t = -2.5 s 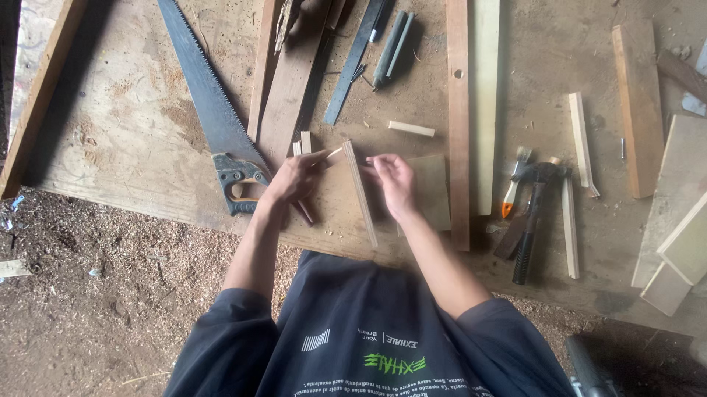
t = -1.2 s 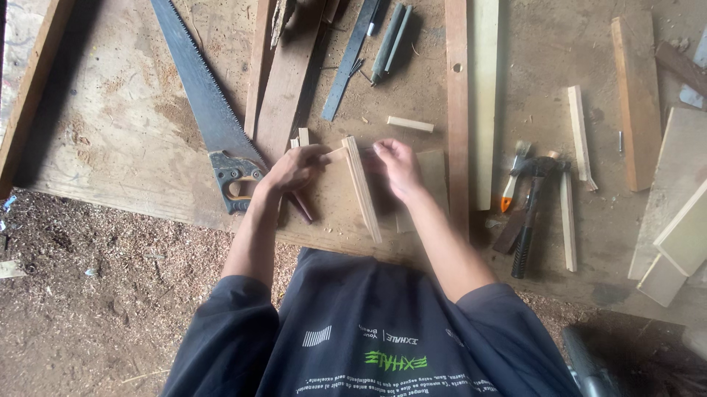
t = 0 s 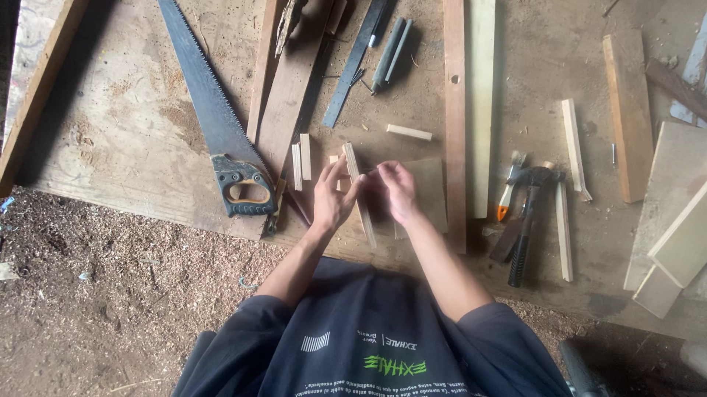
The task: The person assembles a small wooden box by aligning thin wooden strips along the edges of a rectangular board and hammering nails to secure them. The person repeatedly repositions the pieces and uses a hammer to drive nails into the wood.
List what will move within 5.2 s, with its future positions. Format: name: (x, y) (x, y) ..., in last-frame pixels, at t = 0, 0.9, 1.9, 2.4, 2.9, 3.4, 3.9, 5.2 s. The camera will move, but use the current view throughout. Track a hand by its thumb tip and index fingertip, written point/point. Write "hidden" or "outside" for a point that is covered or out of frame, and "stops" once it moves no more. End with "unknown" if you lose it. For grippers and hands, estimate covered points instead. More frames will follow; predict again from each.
rectangular plywood board with corner holes: (359, 194) (362, 196) (352, 194) (374, 140) (368, 141) (369, 128) (338, 138) (384, 142)
left hand: (364, 178)/(343, 152) (370, 183)/(347, 158) (348, 175)/(344, 177) (356, 181)/(353, 171) (364, 190)/(354, 175) (363, 178)/(354, 164) (317, 142)/(311, 134) (385, 196)/(388, 175)
right hand: (382, 170)/(379, 168) (365, 158)/(364, 153) (390, 178)/(390, 171) (387, 181)/(386, 161) (387, 113)/(385, 99) (384, 54)/(382, 48) (385, 160)/(389, 165) (418, 160)/(418, 153)

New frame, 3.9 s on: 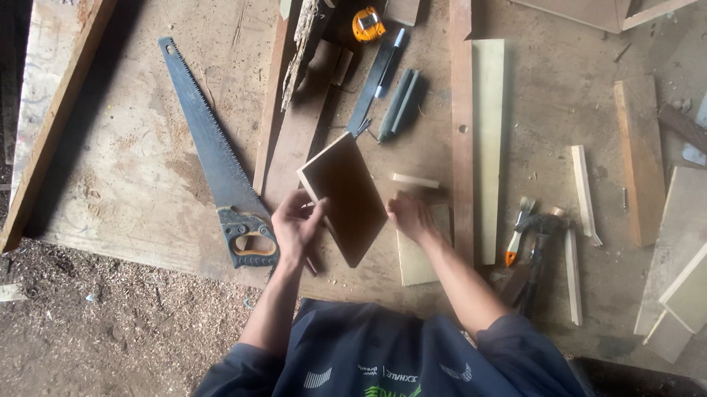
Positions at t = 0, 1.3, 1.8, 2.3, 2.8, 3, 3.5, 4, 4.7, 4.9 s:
rectangular plywood board with corner holes: (344, 198) (389, 196) (362, 194) (377, 214) (368, 205) (367, 205) (366, 205) (344, 204) stops
small metal nail: hidden hidden (401, 197) (468, 187) (424, 219) (417, 217) (417, 212) (388, 224) (382, 225) (382, 225)
left hand: (323, 203)/(317, 194) (391, 248)/(394, 229) (344, 234)/(340, 220) (349, 258)/(361, 244) (335, 254)/(343, 239) (344, 256)/(351, 241) (370, 253)/(367, 191) (334, 239)/(331, 198) (367, 246)/(365, 237) (339, 230)/(321, 214)
right hand: (391, 207)/(394, 212) (423, 204)/(423, 197) (406, 208)/(405, 201) (469, 198)/(470, 190) (433, 220)/(430, 215) (422, 218)/(420, 212) (417, 216)/(419, 206) (392, 224)/(388, 220) (386, 224)/(384, 221) (386, 223)/(383, 223)

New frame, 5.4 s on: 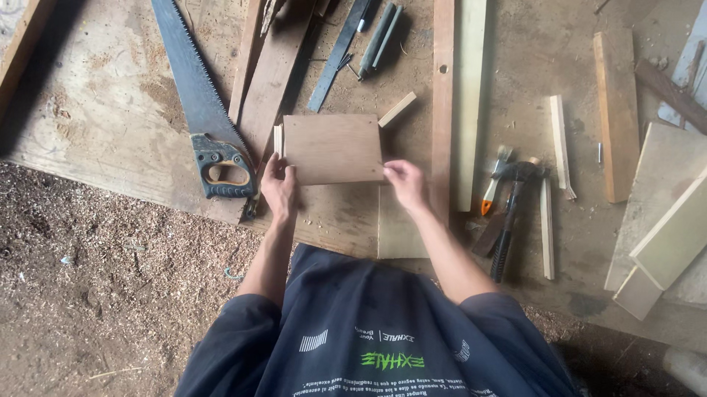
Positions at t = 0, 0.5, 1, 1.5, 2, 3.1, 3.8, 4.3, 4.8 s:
rectangular plywood board with corner holes: (333, 149) (366, 176) (376, 198) (369, 187) (364, 185) (362, 191) (359, 188) stops
claw hammer: (509, 212) (509, 212) (509, 212) (509, 212) (509, 212) (509, 212) (498, 214) (478, 198) (419, 206)
small metal nail: (382, 167) (414, 181) (417, 168) (399, 149) (395, 155) (397, 163) (385, 160) stops
left hand: (291, 167)/(277, 153) (337, 200)/(333, 199) (373, 242)/(368, 243) (375, 223)/(373, 225) (374, 172)/(373, 164) (380, 162)/(390, 155) stops
right hand: (386, 172)/(387, 166) (419, 188)/(420, 183) (417, 171)/(418, 166) (403, 153)/(403, 149) (399, 159)/(398, 148) (404, 170)/(415, 156) (474, 240)/(498, 233) (451, 221)/(453, 227) (405, 236)/(410, 232)

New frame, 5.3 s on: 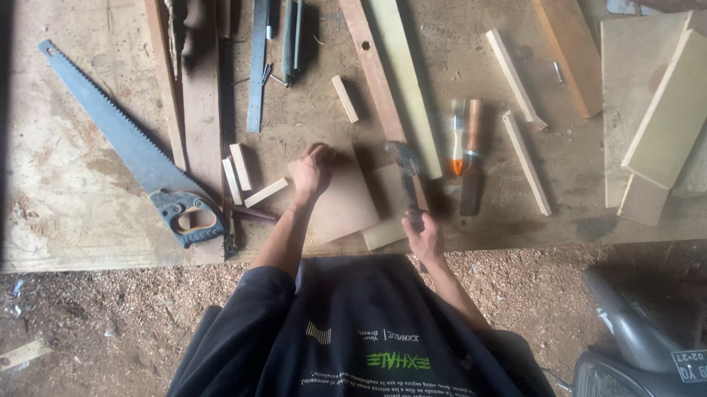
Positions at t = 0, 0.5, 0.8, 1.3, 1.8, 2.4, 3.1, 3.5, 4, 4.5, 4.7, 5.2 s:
rectangular plywood board with corner holes: (335, 194) (352, 211) (354, 221) (338, 211) (295, 189) (272, 182) (273, 185) (271, 182) stops
claw hammer: (410, 187) (400, 190) (396, 193) (369, 197) (341, 176) (314, 180) (316, 173) (312, 173) (309, 174) (304, 175) (298, 178) (296, 175)
left hand: (326, 153)/(330, 151) (311, 195)/(311, 193) (313, 218)/(313, 216) (318, 224)/(314, 222) (271, 178)/(268, 177) (272, 146)/(275, 141) (275, 143)/(276, 140) (274, 144)/(274, 139) (272, 144)/(275, 140) (272, 145)/(274, 139) (273, 147)/(275, 142) (267, 149)/(275, 140)
right hand: (403, 219)/(407, 213) (399, 219)/(402, 213) (400, 221)/(400, 213) (374, 221)/(382, 206) (333, 211)/(341, 205) (313, 213)/(319, 206) (314, 212)/(318, 205) (311, 211)/(316, 205) (313, 212)/(318, 204) (311, 213)/(317, 206) (309, 216)/(317, 211) (307, 210)/(317, 208)

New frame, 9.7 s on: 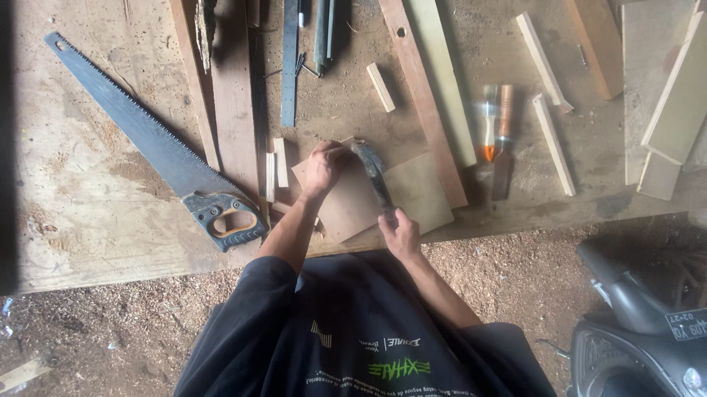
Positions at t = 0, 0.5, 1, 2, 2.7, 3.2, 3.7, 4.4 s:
claw hammer: (380, 187) (390, 187) (389, 192) (386, 187) (391, 188) (386, 187) (385, 189) (427, 182)
left hand: (342, 154)/(348, 149) (336, 154)/(347, 145) (343, 155)/(351, 147) (341, 158)/(351, 144) (343, 156)/(351, 146) (343, 157)/(351, 146) (343, 155)/(351, 146) (322, 169)/(325, 151)
right hand: (381, 217)/(387, 215) (386, 216)/(393, 213) (389, 220)/(395, 216) (383, 217)/(389, 213) (388, 217)/(396, 218) (384, 216)/(393, 217) (383, 215)/(392, 215) (413, 211)/(414, 210)

